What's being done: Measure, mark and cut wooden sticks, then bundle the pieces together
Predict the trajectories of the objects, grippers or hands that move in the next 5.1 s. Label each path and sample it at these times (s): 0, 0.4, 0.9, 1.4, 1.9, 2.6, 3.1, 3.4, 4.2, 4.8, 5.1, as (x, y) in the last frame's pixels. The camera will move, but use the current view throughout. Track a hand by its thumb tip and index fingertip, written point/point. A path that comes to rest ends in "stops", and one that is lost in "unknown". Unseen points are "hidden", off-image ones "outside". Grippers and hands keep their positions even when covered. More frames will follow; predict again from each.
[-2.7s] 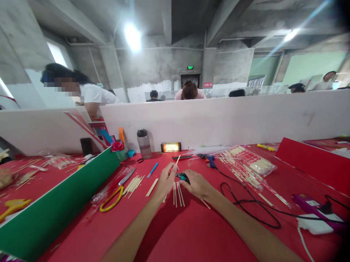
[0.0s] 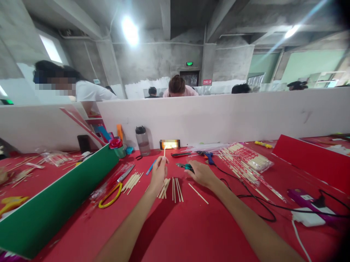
green-handled cutting pliers: (186, 167) (198, 169) (204, 169) stops
thin wooden stick: (165, 165) (166, 167) (173, 180) (187, 177) (192, 188) (189, 185) (188, 172) (186, 169) (187, 173) (188, 172) (183, 177)
thin wooden stick: (199, 194) (199, 194) (199, 194) (199, 194) (199, 194) (193, 183) (192, 180) (190, 176) (188, 173) (188, 172) (184, 177)
short thin wooden stick: (165, 152) (166, 153) (171, 156) (154, 167) (153, 172) (151, 175) stops
left hand: (166, 158)/(167, 163) (167, 159)/(167, 163) (171, 161)/(172, 165) (150, 170)/(150, 172) (150, 172)/(149, 172) (177, 185)/(177, 177) (176, 190)/(178, 179) (174, 193)/(177, 181) (176, 194)/(180, 179) (179, 186)/(180, 175) (183, 172)/(186, 165)
right hand: (186, 171)/(189, 167) (197, 172)/(202, 166) (174, 190)/(175, 191) (192, 183)/(189, 181) (199, 192)/(198, 191) (194, 186)/(192, 185) (188, 171)/(190, 175) (187, 171)/(189, 173) (187, 176)/(188, 178) (186, 178)/(187, 178) (184, 182)/(184, 183)

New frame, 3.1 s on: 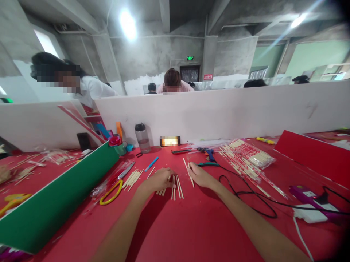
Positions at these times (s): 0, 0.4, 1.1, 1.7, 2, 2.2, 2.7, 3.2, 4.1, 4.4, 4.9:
thin wooden stick: (188, 169) (186, 166) (187, 170) (188, 169) (183, 174) (183, 174) (183, 174) (183, 177) stops
thin wooden stick: (191, 178) (190, 174) (188, 171) (188, 170) (184, 175) (184, 175) (184, 176) (183, 178) stops
left hand: (176, 187)/(178, 176) (174, 189)/(177, 178) (176, 191)/(180, 176) (179, 183)/(180, 172) (183, 169)/(185, 162) (183, 169)/(186, 166) (182, 168)/(185, 166) (180, 165)/(179, 167) (178, 167)/(177, 170) stops
right hand: (188, 168)/(190, 172) (187, 169)/(189, 170) (187, 173)/(188, 175) (186, 175)/(187, 175) (184, 179)/(184, 180) (184, 179)/(184, 181) (184, 176)/(182, 178) (181, 177)/(183, 179) (182, 178)/(186, 181) stops

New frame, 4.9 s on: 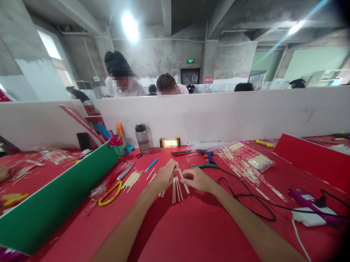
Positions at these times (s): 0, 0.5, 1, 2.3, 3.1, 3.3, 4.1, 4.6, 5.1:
thin wooden stick: (183, 180) (184, 179) (185, 181) (186, 178) (185, 179) (186, 179) (186, 181) (187, 173) (187, 174)
thin wooden stick: (184, 180) (184, 182) (186, 181) (186, 180) (186, 181) (185, 180) (185, 181) (184, 172) (184, 174)
right hand: (182, 180)/(186, 183) (182, 178)/(185, 181) (182, 180)/(187, 185) (183, 177)/(185, 181) (182, 179)/(184, 183) (184, 178)/(184, 182) (183, 180)/(186, 185) (184, 171)/(185, 174) (183, 173)/(184, 176)

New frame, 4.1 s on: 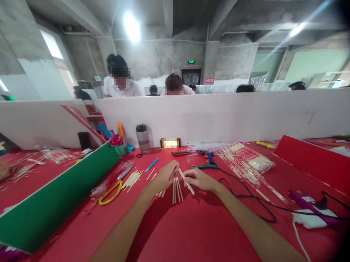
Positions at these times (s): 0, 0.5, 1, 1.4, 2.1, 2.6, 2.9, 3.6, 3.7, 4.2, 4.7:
thin wooden stick: (186, 181) (187, 173) (187, 175) (191, 165) (192, 173) (192, 179) (191, 169) (191, 166) (191, 166) (187, 169) (191, 172)
thin wooden stick: (185, 181) (185, 173) (185, 175) (184, 169) (187, 182) (187, 187) (185, 176) (185, 171) (185, 171) (183, 171) (194, 176)
left hand: (176, 170)/(177, 173) (177, 168)/(178, 169) (178, 166)/(178, 166) (179, 169)/(178, 170) (184, 184)/(182, 186) (185, 188)/(182, 192) (179, 171)/(178, 175) (173, 164)/(174, 165) (178, 168)/(179, 168) (177, 166)/(176, 169) (175, 183)/(173, 181)
right hand: (183, 180)/(186, 185) (185, 171)/(186, 174) (184, 173)/(185, 177) (188, 168)/(189, 171) (190, 178)/(190, 181) (191, 183)/(190, 184) (190, 173)/(190, 176) (189, 170)/(190, 173) (188, 169)/(189, 172) (185, 172)/(184, 173) (186, 171)/(185, 165)

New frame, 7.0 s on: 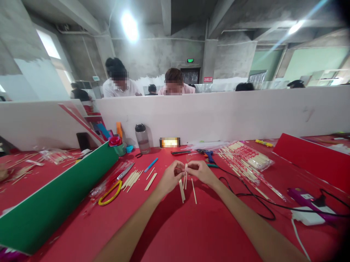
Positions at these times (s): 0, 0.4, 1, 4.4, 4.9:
thin wooden stick: (186, 176) (187, 176) (187, 176) (179, 193) (179, 193)
thin wooden stick: (184, 178) (186, 177) (186, 177) (172, 196) (172, 196)
left hand: (186, 173)/(184, 169) (187, 179)/(186, 172) (186, 181)/(187, 174) (162, 147)/(161, 144) (160, 148)/(160, 145)

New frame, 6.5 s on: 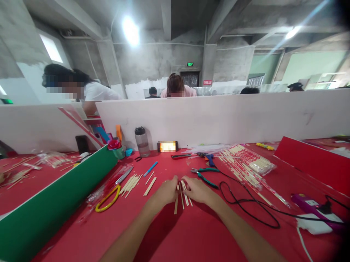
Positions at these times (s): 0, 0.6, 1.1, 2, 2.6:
left hand: (177, 192)/(178, 187) (186, 198)/(183, 190) (187, 199)/(182, 186) (191, 208)/(186, 195) (192, 216)/(186, 200)

